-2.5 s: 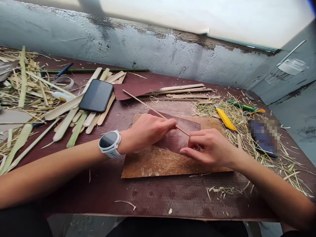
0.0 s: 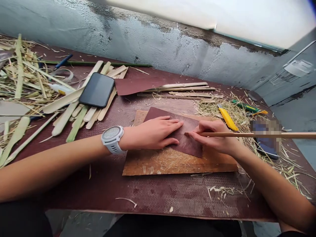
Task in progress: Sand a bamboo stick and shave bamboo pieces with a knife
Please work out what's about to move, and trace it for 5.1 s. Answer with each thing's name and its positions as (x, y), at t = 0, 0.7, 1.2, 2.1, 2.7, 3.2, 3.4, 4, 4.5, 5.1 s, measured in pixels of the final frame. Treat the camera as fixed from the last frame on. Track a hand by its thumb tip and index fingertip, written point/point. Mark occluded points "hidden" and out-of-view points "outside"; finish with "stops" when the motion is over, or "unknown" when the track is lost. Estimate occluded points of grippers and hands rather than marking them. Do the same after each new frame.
thin sanded bamboo stick: (252, 135) (255, 105) (253, 93) (259, 129) (209, 108) (184, 92) (180, 88) (176, 89) (180, 86) (208, 93)
left hand: (177, 143)/(183, 124) (177, 143)/(184, 124) (178, 143)/(183, 125) (186, 143)/(191, 141) (153, 85)/(154, 88) (121, 63)/(123, 64) (118, 63)/(118, 63) (119, 68)/(119, 66) (129, 66)/(124, 70) (160, 88)/(153, 88)
right hand: (191, 135)/(201, 139) (196, 146)/(201, 142) (192, 143)/(199, 145) (190, 137)/(191, 136) (219, 109)/(203, 106) (214, 110)/(203, 108) (215, 108)/(207, 105) (212, 112)/(206, 104) (223, 103)/(216, 107) (257, 100)/(248, 105)

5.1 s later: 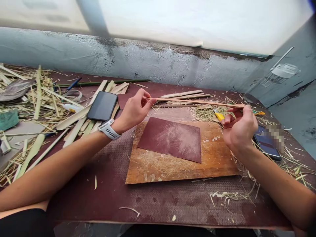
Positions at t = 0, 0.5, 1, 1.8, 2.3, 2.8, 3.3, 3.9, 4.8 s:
thin sanded bamboo stick: (197, 102) (179, 116) (182, 125) (110, 79) (84, 104) (79, 117) (79, 117) hidden hidden
narrow flat bamboo strip: (183, 97) (183, 97) (183, 97) (183, 97) (183, 97) (183, 97) (183, 97) (183, 97) (174, 94)
left hand: (156, 100)/(150, 100) (170, 120)/(165, 121) (175, 132)/(175, 136) (120, 82)/(119, 84) (93, 97)/(93, 97) (95, 87)/(95, 88) (169, 107)/(168, 107) (168, 103)/(167, 97) (163, 98)/(161, 94)
right hand: (244, 104)/(237, 109) (223, 107)/(221, 108) (220, 111)/(228, 104) (218, 109)/(220, 105) (210, 114)/(212, 112) (226, 105)/(234, 109) (261, 107)/(277, 122) (230, 138)/(244, 144) (220, 139)/(230, 142)

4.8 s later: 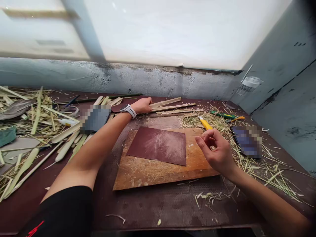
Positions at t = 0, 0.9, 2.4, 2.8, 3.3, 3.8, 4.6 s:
wide split green bamboo piece: (156, 105) (151, 105) (171, 106) (165, 99) (159, 103) (60, 94) (49, 129)
narrow flat bamboo strip: (163, 105) (157, 105) (180, 118) (181, 118) (176, 120) (111, 94) (80, 112)
left hand: (153, 109)/(151, 105) (157, 108)/(155, 106) (163, 114)/(162, 112) (169, 109)/(166, 111) (159, 112)/(153, 114) (74, 99)/(71, 100) (74, 127)/(59, 129)
right hand: (196, 140)/(205, 143) (194, 141)/(201, 142) (201, 131)/(202, 121) (199, 133)/(196, 129) (196, 136)/(192, 135) (192, 141)/(191, 129) (189, 144)/(188, 133)

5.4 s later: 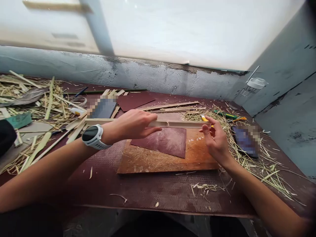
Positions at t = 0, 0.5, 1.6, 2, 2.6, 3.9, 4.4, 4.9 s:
wide split green bamboo piece: (148, 123) (168, 118) (160, 105) (157, 102) (156, 103) (177, 101) (168, 101) (164, 104)
yellow utility knife: (205, 120) (205, 120) (211, 125) (213, 120) (210, 121) (241, 116) (222, 126) (218, 136)
left hand: (159, 129)/(150, 125) (160, 123)/(160, 116) unknown
right hand: (203, 126)/(205, 117) (229, 114)/(230, 114) (209, 130)/(212, 129) (212, 128)/(216, 127) (208, 127)/(212, 126) (223, 115)/(226, 115) (203, 127)/(209, 125) (200, 130)/(204, 127)

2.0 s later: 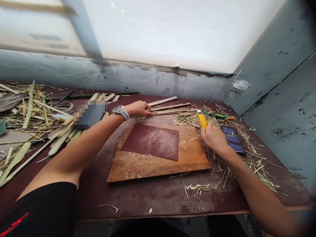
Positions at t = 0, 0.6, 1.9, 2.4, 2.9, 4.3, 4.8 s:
wide split green bamboo piece: (149, 105) (147, 106) (168, 104) (158, 105) (154, 107) (158, 102) (148, 113)
yellow utility knife: (202, 121) (200, 122) (224, 118) (207, 127) (203, 139) (204, 126) (198, 126)
left hand: (153, 115)/(151, 112) (150, 110)/(148, 106) (152, 100)/(157, 97) unknown
right hand: (203, 128)/(207, 127) (199, 128)/(203, 126) (211, 116)/(215, 116) (193, 129)/(200, 126) (191, 132)/(195, 129) (196, 128)/(191, 128) unknown

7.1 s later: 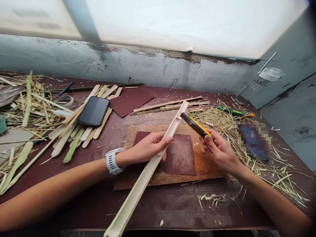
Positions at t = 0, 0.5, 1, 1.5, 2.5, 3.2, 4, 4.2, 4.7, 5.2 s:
wide split green bamboo piece: (153, 163) (151, 163) (150, 163) (154, 165) (161, 163) (158, 166) (153, 164) stops
yellow utility knife: (196, 126) (199, 127) (198, 132) (201, 134) (211, 138) (214, 135) (211, 136) stops
left hand: (176, 138)/(175, 144) (175, 138)/(173, 145) (175, 136)/(173, 143) (181, 147)/(171, 155) (183, 156)/(176, 163) (185, 151)/(175, 161) (182, 148)/(175, 156) (179, 149)/(176, 153) (181, 148)/(178, 153) (179, 151)/(174, 157)
right hand: (205, 136)/(200, 135) (206, 134)/(200, 131) (205, 138)/(198, 130) (199, 142)/(200, 132) (203, 140)/(211, 142) (203, 137)/(218, 141) (200, 137)/(213, 141) (200, 138)/(212, 142) (199, 141)/(214, 144) (200, 139)/(211, 140)

